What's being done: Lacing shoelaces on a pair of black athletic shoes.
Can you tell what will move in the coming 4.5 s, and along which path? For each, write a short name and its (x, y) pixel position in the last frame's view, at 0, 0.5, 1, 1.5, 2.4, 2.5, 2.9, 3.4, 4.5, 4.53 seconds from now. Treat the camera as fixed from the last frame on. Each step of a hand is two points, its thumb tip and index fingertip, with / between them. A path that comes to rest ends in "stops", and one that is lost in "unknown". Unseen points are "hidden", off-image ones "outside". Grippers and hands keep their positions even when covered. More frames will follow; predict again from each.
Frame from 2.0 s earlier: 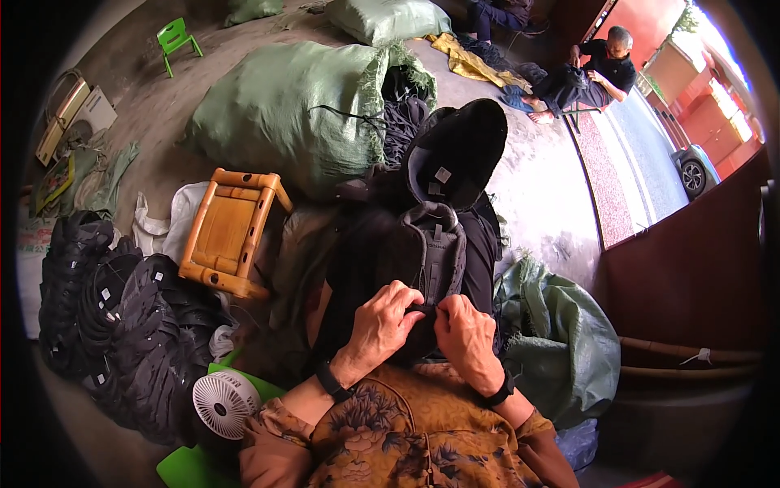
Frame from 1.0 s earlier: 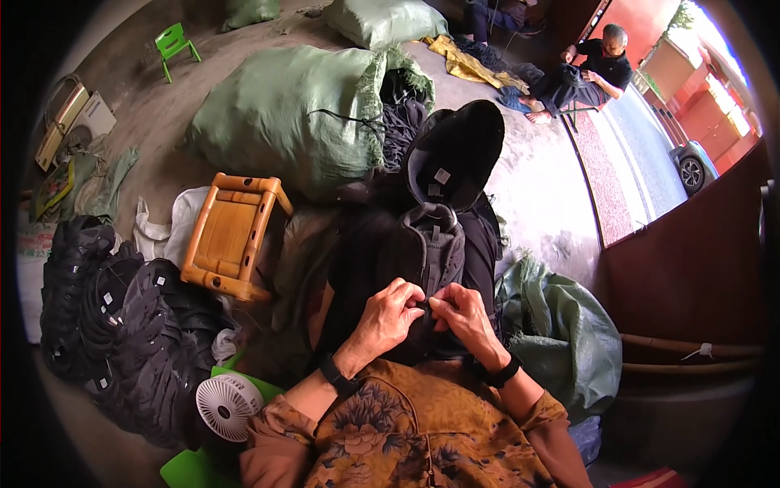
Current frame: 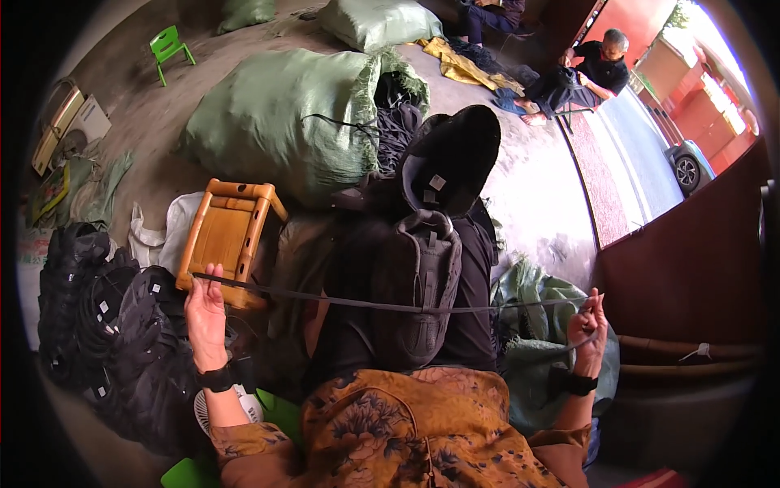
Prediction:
black shoelace: (412, 310) (435, 309) (443, 320) (430, 306) (426, 311) (426, 310) (418, 311) (417, 313) (433, 305) (433, 305)
left hand: (193, 278)/(200, 270) (81, 302)/(79, 308) (111, 239)/(112, 231) (357, 277)/(355, 272) (400, 315)/(395, 309) (401, 317)/(396, 310) (397, 315)/(393, 308) (395, 307)/(392, 308) (406, 303)/(412, 304) (406, 303)/(412, 305)
right hand: (601, 296)/(594, 289) (674, 333)/(673, 331) (693, 347)/(694, 342) (478, 294)/(474, 291) (448, 317)/(449, 325) (449, 314)/(448, 323) (438, 312)/(444, 310) (442, 313)/(444, 315) (446, 312)/(451, 307) (447, 312)/(452, 308)

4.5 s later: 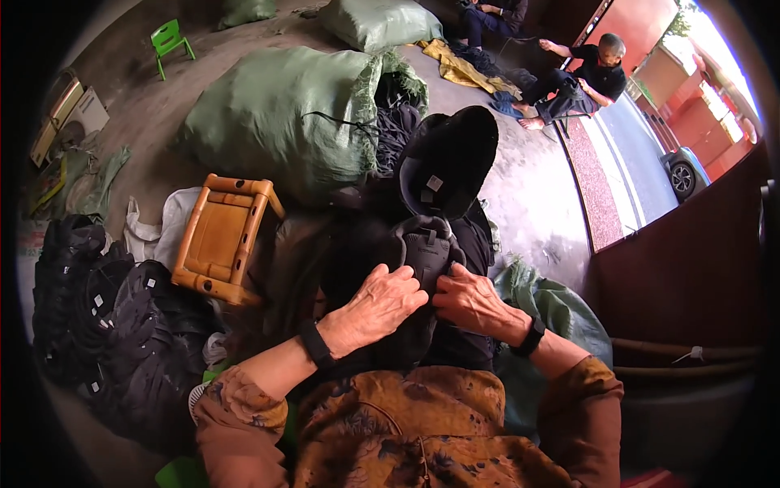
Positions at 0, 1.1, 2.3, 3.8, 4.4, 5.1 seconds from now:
black shoelace: (430, 305) (435, 309) (436, 302) (464, 315) (465, 295) (439, 305)
left hand: (403, 303)/(409, 305) (410, 316)/(414, 318) (413, 313)/(417, 314) (401, 312)/(404, 313) (388, 307)/(388, 306) (419, 266)/(419, 270)
right hand: (443, 312)/(448, 308) (443, 310)/(440, 306) (445, 304)/(449, 298) (511, 254)/(510, 250) (549, 260)/(546, 253) (400, 355)/(388, 343)

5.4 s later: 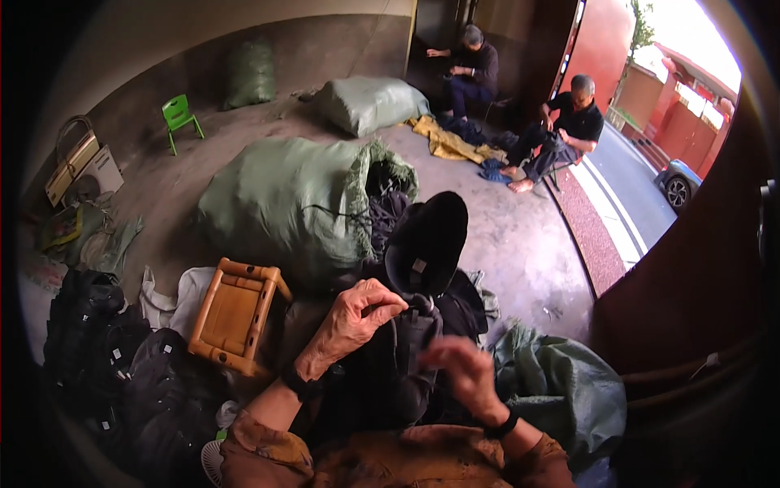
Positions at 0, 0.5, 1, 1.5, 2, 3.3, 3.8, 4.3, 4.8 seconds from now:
black shoelace: (411, 354) (418, 344) (476, 364) (435, 374) (462, 323) (427, 359) (430, 353) (433, 354) (433, 360)
left hand: (399, 307)/(401, 307) (412, 347)/(409, 313) (415, 398)/(417, 351) (410, 404)/(408, 352) (415, 401)/(395, 341) (412, 395)/(418, 391) (412, 384)/(415, 376) (412, 385)/(417, 384) (421, 403)/(425, 399)
right hand: (437, 359)/(428, 348) (423, 320)/(409, 331) (646, 264)/(640, 258) (457, 360)/(455, 372) (526, 171)/(510, 165) (473, 351)/(467, 353) (452, 353)/(446, 354) (453, 354)/(448, 356) (420, 305)/(411, 312)

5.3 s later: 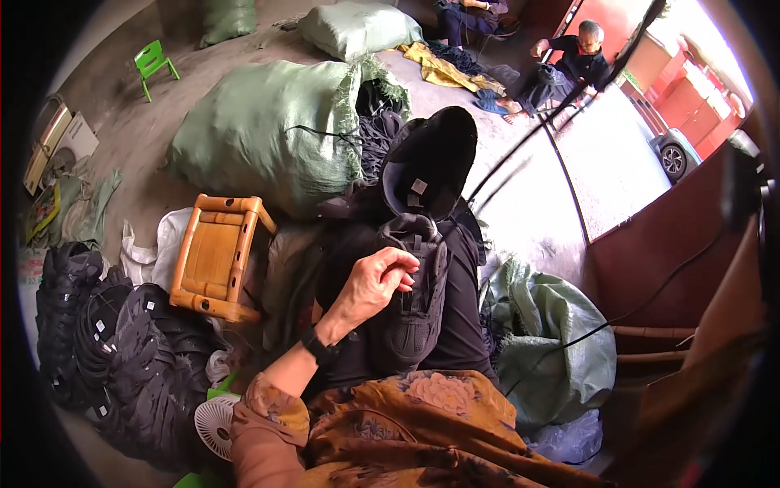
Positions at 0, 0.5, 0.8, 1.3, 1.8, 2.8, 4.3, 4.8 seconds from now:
black athletic shoe upper with padded collar: (408, 295) (407, 295) (410, 290) (410, 290) (410, 290) (412, 284) (433, 288) (411, 292)
black shoelace: (478, 205) (498, 246) (406, 273) (398, 313) (416, 313) (430, 307) (502, 291) (445, 290)
left hand: (402, 267)/(413, 264) (441, 296)/(432, 285) (288, 246)/(296, 248) (136, 287)/(136, 290) (193, 288)/(199, 285) (398, 303)/(398, 303) (413, 311)/(418, 303) (411, 316)/(418, 311)
right hand: (666, 216)/(645, 181) (733, 271)/(729, 254) (726, 254)/(723, 243) (460, 301)/(457, 297) (449, 307)/(452, 309) (438, 308)/(447, 308) (702, 220)/(698, 213) (477, 282)/(473, 288)

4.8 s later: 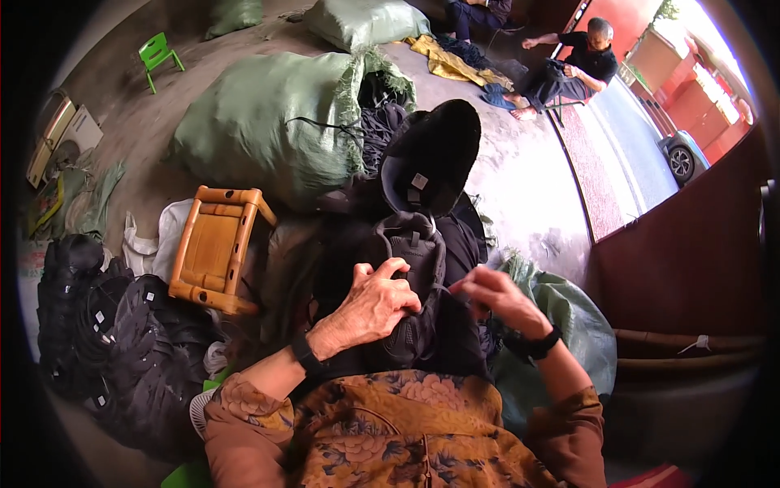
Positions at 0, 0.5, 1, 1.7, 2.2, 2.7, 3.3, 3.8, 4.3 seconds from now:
black athletic shoe upper with padded collar: (406, 290) (406, 284) (408, 290) (415, 273) (399, 292) (414, 289) (409, 286) stops
black shoelace: (441, 289) (482, 265) (457, 291) (425, 298) (406, 275) (484, 277) (482, 269) (458, 276) (421, 285)
left hand: (405, 315)/(411, 310) (420, 315)/(412, 302) (399, 298)/(400, 290) (406, 287)/(397, 279) (412, 269)/(412, 262) (401, 306)/(403, 289) (391, 296)/(395, 292) (441, 295)/(461, 263) (323, 208)/(337, 197)
right hand: (474, 281)/(470, 288) (635, 149)/(623, 134) (557, 269)/(552, 269) (437, 296)/(433, 299) (415, 274)/(406, 280) unknown

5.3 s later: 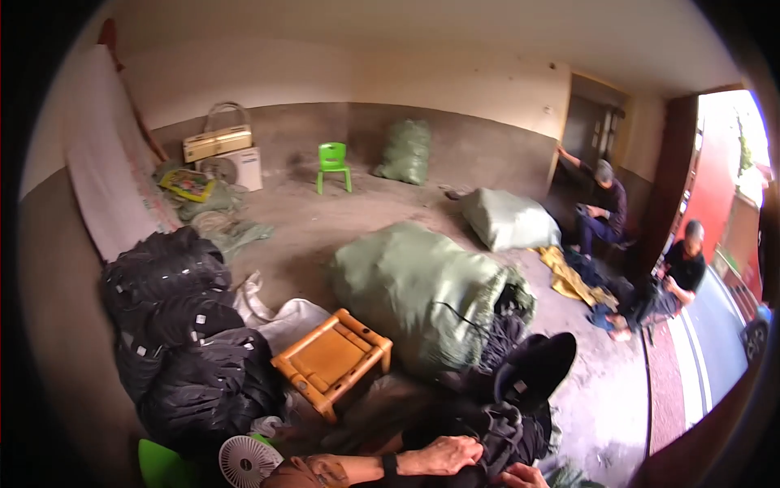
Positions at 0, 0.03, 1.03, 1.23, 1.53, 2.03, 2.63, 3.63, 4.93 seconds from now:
black shoelace: (490, 466) (489, 465) (472, 447) (466, 445) (468, 459) (481, 459) (480, 457) (472, 461) (479, 463)
left hand: (475, 461)/(474, 455) (473, 462)/(472, 456) (355, 326)/(360, 331) (311, 303)/(317, 303) (257, 302)/(263, 301) (442, 427)/(448, 416) (452, 450)/(458, 445) (422, 421)/(428, 414) (379, 402)/(382, 400)
right hand: (508, 470)/(505, 479) (506, 471)/(504, 481) (546, 466)/(540, 470) (535, 455)/(531, 458) (498, 477)/(497, 475) (504, 467)/(504, 469) stops

